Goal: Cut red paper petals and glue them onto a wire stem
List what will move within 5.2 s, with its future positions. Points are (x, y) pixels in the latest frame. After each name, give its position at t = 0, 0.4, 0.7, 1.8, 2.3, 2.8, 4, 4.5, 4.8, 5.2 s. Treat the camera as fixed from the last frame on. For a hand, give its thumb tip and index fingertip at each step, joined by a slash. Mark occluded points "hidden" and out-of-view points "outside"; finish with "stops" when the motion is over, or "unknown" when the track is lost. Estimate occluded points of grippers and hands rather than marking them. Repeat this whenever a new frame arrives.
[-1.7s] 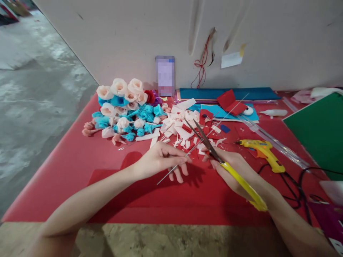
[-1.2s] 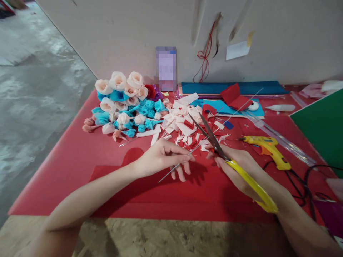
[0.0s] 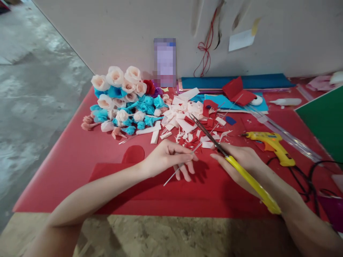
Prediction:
scissors with yellow and red handles: (227, 157) (223, 154) (222, 153) (223, 142) stops
thin silver wire: (185, 161) (187, 164) (187, 164) (184, 145) (185, 141) (185, 141) (185, 139) hidden hidden hidden
thin silver wire stem: hidden hidden hidden hidden (202, 127) (204, 124) (220, 122) hidden hidden hidden
left hand: (194, 158)/(198, 161) (197, 159)/(199, 163) (196, 157)/(198, 162) (189, 140)/(193, 142) (187, 139)/(192, 138) (188, 141)/(192, 141) (188, 142)/(191, 145) (134, 134)/(136, 139) (128, 144)/(129, 147) (134, 136)/(135, 138)
right hand: (213, 155)/(214, 155) (211, 155)/(213, 161) (210, 155)/(211, 160) (217, 128)/(215, 130) (201, 121)/(204, 120) (202, 124)/(203, 127) (223, 124)/(221, 123) (223, 148)/(221, 148) (220, 149)/(217, 148) (220, 150)/(216, 149)

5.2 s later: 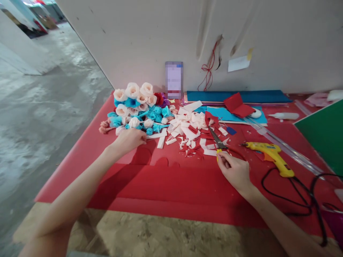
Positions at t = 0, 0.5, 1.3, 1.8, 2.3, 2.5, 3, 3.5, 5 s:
scissors with yellow and red handles: (219, 146) (220, 145) (230, 139) (201, 129) (203, 130) stops
thin silver wire stem: hidden hidden (191, 204) (191, 204) (197, 191) (199, 187) (198, 169) (200, 173) (234, 159)
small red paper petal: (176, 166) (176, 166) (176, 166) (176, 166) (176, 166) (176, 166) (182, 164) (178, 163) (227, 145)
left hand: (143, 140)/(144, 142) (145, 138)/(145, 141) (175, 198)/(181, 200) (175, 194)/(181, 194) (186, 188)/(188, 192) (194, 185)/(196, 187) (175, 168)/(183, 163) (172, 165)/(177, 162) (216, 148)/(223, 137)
right hand: (220, 157)/(217, 156) (219, 159)/(216, 154) (237, 147)/(229, 145) (197, 139)/(199, 134) (196, 181)/(187, 180) (197, 184)/(190, 186) (203, 179)/(196, 180) (202, 178)/(197, 182) (240, 170)/(227, 163)

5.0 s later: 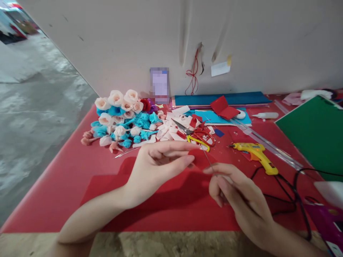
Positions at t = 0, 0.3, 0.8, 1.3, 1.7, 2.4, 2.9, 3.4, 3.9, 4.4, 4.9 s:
thin silver wire stem: (212, 168) (212, 170) (212, 176) (208, 176) (206, 177) (208, 172) (208, 171) (208, 170) (210, 172) (211, 173) (208, 173)
small red paper petal: (198, 158) (201, 161) (200, 164) (196, 164) (194, 162) (197, 164) (197, 163) (198, 169) (199, 169) (199, 174) (199, 174)
left hand: (193, 159)/(198, 148) (195, 162)/(202, 150) (202, 170)/(207, 156) (201, 167)/(208, 166) (199, 163)/(205, 165) (203, 165)/(208, 163) (202, 164)/(207, 160) (200, 162)/(204, 161) (195, 154)/(205, 158) (193, 156)/(207, 171) (196, 165)/(199, 169)
right hand: (221, 178)/(207, 172) (219, 182)/(208, 165) (214, 185)/(204, 167) (212, 185)/(200, 165) (213, 185)/(201, 168) (215, 177)/(209, 169) (215, 176)/(209, 170) (212, 177)/(207, 169) (217, 178)/(211, 173) (213, 179)/(206, 178) (214, 176)/(204, 173)

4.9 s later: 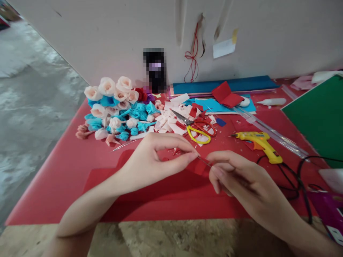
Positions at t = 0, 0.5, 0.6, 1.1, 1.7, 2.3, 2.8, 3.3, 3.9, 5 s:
left hand: (196, 156)/(199, 160) (195, 158)/(196, 160) (194, 160)/(197, 157) (193, 161)/(197, 155) (192, 161)/(196, 156) (196, 161)/(199, 164) (197, 161)/(201, 162) (197, 168)/(202, 160) (198, 162)/(202, 162) (195, 159)/(197, 163)
right hand: (216, 168)/(205, 164) (215, 168)/(204, 166) (216, 168)/(205, 167) (216, 167)/(207, 167) (217, 169)/(206, 165) (217, 171)/(206, 165) (217, 171)/(206, 164) (218, 172)/(207, 165) (218, 173)/(208, 165) (213, 175)/(203, 164)

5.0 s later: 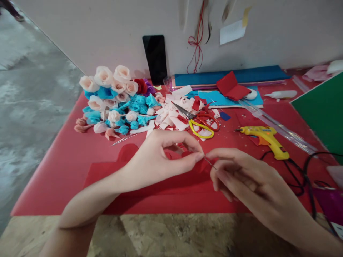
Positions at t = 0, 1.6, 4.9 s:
yellow hot glue gun: (267, 136) (275, 129) hidden
thin silver wire stem: (214, 166) (226, 186) (200, 184)
small red paper petal: (200, 165) (191, 161) (186, 163)
left hand: (199, 154)/(201, 159) (193, 148)/(191, 155) (183, 150)/(184, 157)
right hand: (219, 172)/(208, 160) (276, 139)/(278, 135) unknown

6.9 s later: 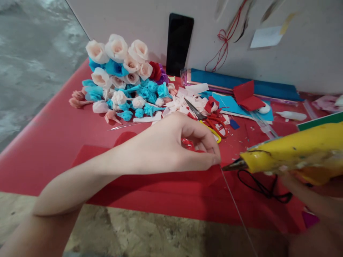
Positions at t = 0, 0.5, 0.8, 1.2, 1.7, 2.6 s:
yellow hot glue gun: hidden (284, 135) (283, 147) (284, 155) stops
thin silver wire stem: (237, 209) (203, 172) (217, 188) (240, 240) (236, 234) (230, 232)
small red paper petal: (213, 176) (195, 167) (204, 174) (214, 194) (217, 203) (213, 204)
left hand: (210, 159)/(213, 167) (196, 154)/(197, 162) (209, 163)/(204, 169) (227, 182)/(220, 191) (226, 190)/(222, 202) (222, 191)/(221, 201)

